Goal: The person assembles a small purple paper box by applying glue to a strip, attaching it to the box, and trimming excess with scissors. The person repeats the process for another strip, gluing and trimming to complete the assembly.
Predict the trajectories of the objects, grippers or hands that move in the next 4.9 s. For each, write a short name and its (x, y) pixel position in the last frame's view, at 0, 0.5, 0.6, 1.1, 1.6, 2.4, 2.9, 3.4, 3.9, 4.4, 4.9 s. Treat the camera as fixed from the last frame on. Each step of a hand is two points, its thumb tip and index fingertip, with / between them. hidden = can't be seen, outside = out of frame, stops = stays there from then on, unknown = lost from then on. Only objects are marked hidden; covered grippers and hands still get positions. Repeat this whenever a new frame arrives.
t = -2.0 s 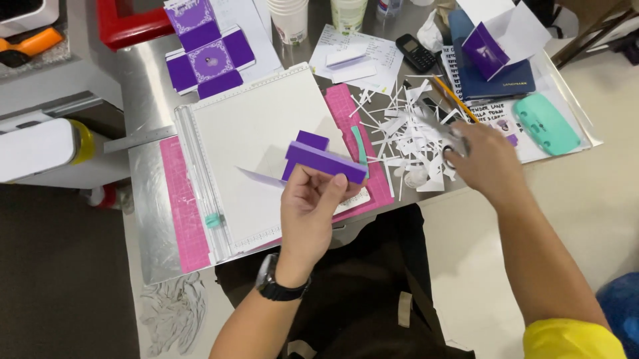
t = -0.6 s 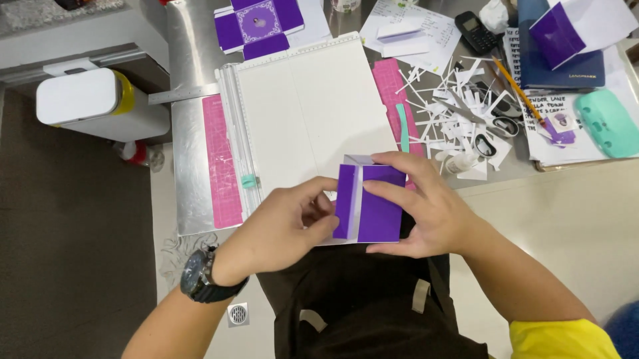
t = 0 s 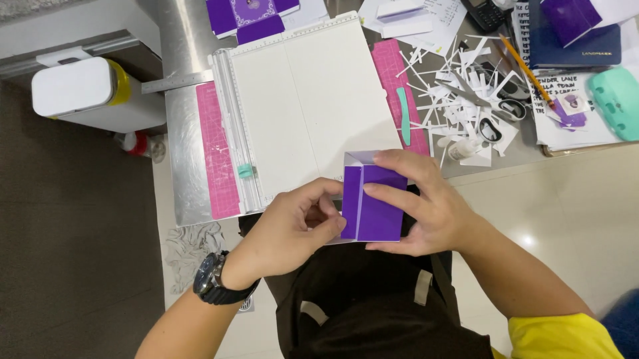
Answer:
left hand: (340, 224)/(352, 195) (344, 229)/(355, 208) (345, 229)/(357, 209) (346, 228)/(357, 210) (345, 229)/(359, 209) (345, 229)/(361, 208) (347, 227)/(362, 208) (346, 227)/(362, 211) (347, 228)/(363, 213) (348, 228)/(364, 214) (346, 229)/(362, 220)
right hand: (357, 242)/(361, 190) (362, 247)/(364, 215) (363, 244)/(366, 218) (362, 242)/(366, 220) stops

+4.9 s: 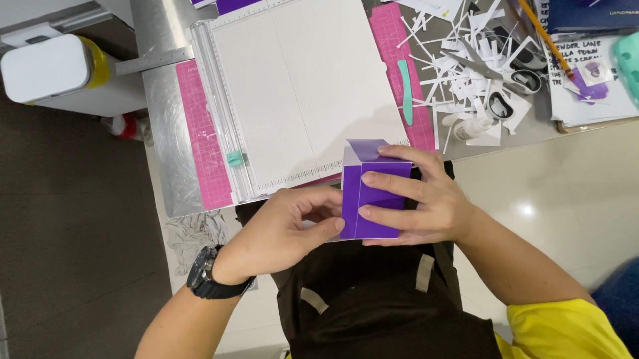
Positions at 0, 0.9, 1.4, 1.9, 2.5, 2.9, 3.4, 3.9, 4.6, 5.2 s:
left hand: (344, 225)/(361, 214) (351, 217)/(364, 212) (345, 199)/(356, 195) (348, 208)/(360, 184) (361, 212)/(365, 184) (361, 213)/(366, 189) (353, 177)/(370, 174) (350, 180)/(368, 186) (351, 205)/(353, 182) (354, 229)/(354, 179)
right hand: (361, 238)/(363, 218) (362, 242)/(361, 222) (361, 237)/(360, 218) (360, 241)/(357, 218) (355, 241)/(361, 210) (356, 239)/(361, 203) (360, 234)/(368, 198) (357, 238)/(360, 206) (353, 234)/(356, 202) (354, 228)/(360, 195)

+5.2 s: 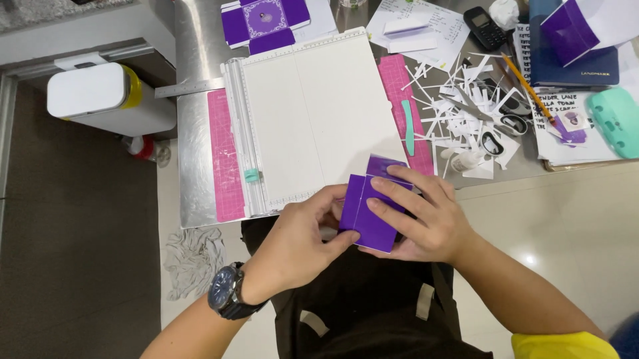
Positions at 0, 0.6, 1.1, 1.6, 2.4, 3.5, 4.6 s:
purple paper box with white inside: (374, 206) (375, 213) (376, 215) (381, 217) (386, 220) (383, 219) (379, 231)
folded purple paper strip: (351, 205) (353, 212) (355, 210) (359, 207) (365, 211) (361, 215) (365, 238)
left hand: (359, 235)/(360, 192) (360, 238)/(364, 195) (366, 223)/(360, 173) (371, 212)/(364, 170) (380, 218)/(374, 174) (359, 229)/(368, 215) (366, 227)/(371, 236)
right hand: (358, 239)/(365, 206) (360, 244)/(365, 212) (359, 248)/(370, 217) (358, 246)/(376, 219) (360, 251)/(385, 224) (359, 252)/(388, 214) (365, 262)/(388, 238)

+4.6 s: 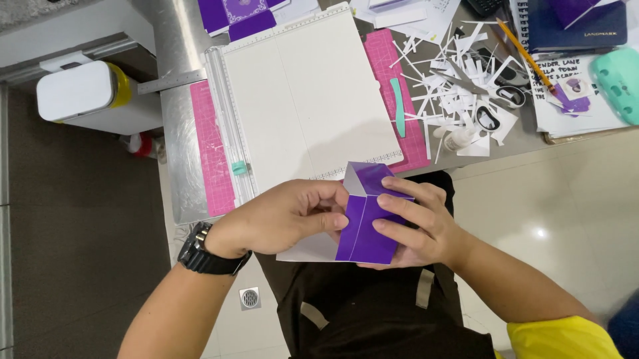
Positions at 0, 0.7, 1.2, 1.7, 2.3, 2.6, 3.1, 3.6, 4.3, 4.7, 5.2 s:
purple paper box with white inside: (365, 219) (364, 206) (354, 210) (354, 190) (335, 203) (327, 203) (285, 128) (274, 119) stops
folded purple paper strip: (350, 227) (350, 205) (344, 204) (352, 210) hidden hidden hidden hidden hidden hidden hidden
left hand: (349, 217)/(356, 225) (334, 194)/(362, 200) (329, 210)/(347, 208) (345, 238)/(353, 214) (314, 235)/(317, 256) (304, 238)/(305, 257) (253, 152)/(271, 151) (170, 61)/(171, 55) (376, 29)/(384, 27) (393, 26)/(391, 27) (391, 26)/(392, 29)
right hand: (354, 251)/(374, 227) (346, 241)/(382, 201) (335, 250)/(381, 195) (341, 227)/(382, 224) (419, 223)/(377, 160) (378, 248)/(365, 167) (596, 131)/(605, 122) (575, 101)/(586, 98) (587, 126)/(595, 123) (523, 127)/(527, 118) (495, 122)/(499, 94)

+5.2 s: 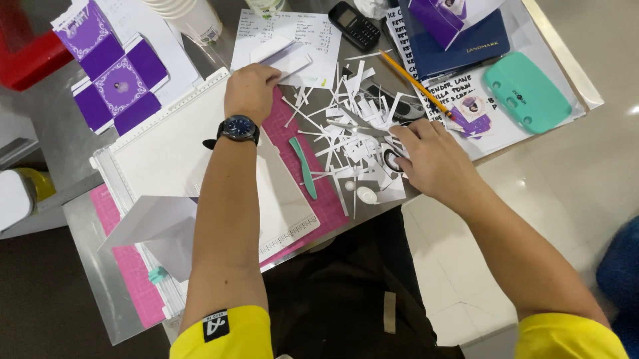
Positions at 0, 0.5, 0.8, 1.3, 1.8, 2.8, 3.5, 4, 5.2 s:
folded purple paper strip: (291, 60) (292, 66) (293, 66) (290, 66) (291, 68) (292, 70) (294, 68) (279, 70) (280, 278)
scissors with white and black handles: (384, 136) (406, 149) (427, 155) (439, 149) (439, 147) (431, 147) (432, 148) (435, 148) (392, 234)
left hand: (275, 75)/(279, 76) (276, 76)/(280, 74) (271, 76)/(280, 77) (273, 80)/(273, 68) (275, 78)/(272, 75) (280, 82)/(271, 76) (280, 77)/(274, 80) (263, 77)/(267, 77) (295, 299)/(305, 285)
right hand: (398, 159)/(393, 130) (425, 169)/(417, 138) (448, 173)/(443, 141) (462, 173)/(455, 138) (462, 172)/(456, 138) (448, 174)/(440, 142) (448, 176)/(439, 145) (457, 170)/(440, 142) (366, 265)/(362, 223)

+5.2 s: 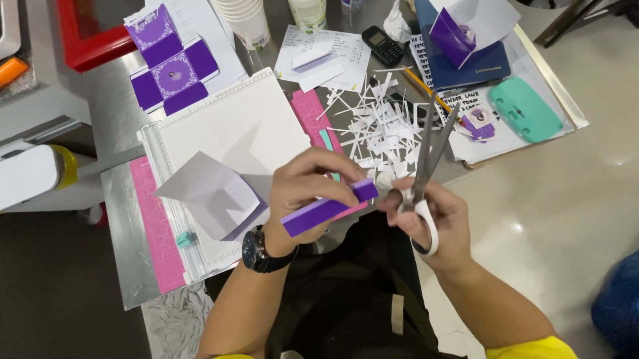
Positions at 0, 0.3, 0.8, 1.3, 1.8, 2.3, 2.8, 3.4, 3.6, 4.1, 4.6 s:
folded purple paper strip: (329, 207) (324, 230) (287, 203) (293, 194) (295, 192) (296, 190) (302, 187) (303, 164) (292, 174) (302, 221) (299, 233)
scissors with white and black handles: (417, 191) (408, 185) (370, 230) (354, 226) (351, 224) (350, 224) (355, 221) (392, 189) (446, 136) (406, 138) (392, 144)
left hand: (350, 207)/(355, 205) (352, 220)/(350, 202) (316, 199)/(301, 179) (324, 190)/(308, 174) (325, 187)/(309, 175) (324, 186)/(308, 174) (332, 182)/(317, 170) (330, 157)/(318, 145) (316, 170)/(319, 160) (311, 236)/(299, 207) (301, 246)/(287, 223)
right hand: (395, 214)/(391, 185) (368, 208)/(380, 185) (345, 251)/(348, 228) (338, 242)/(339, 227) (334, 240)/(338, 226) (333, 237)/(335, 224) (338, 236)/(341, 222) (377, 209)/(376, 191) (431, 151)/(444, 109) (425, 157)/(411, 140) (402, 189)/(395, 164)

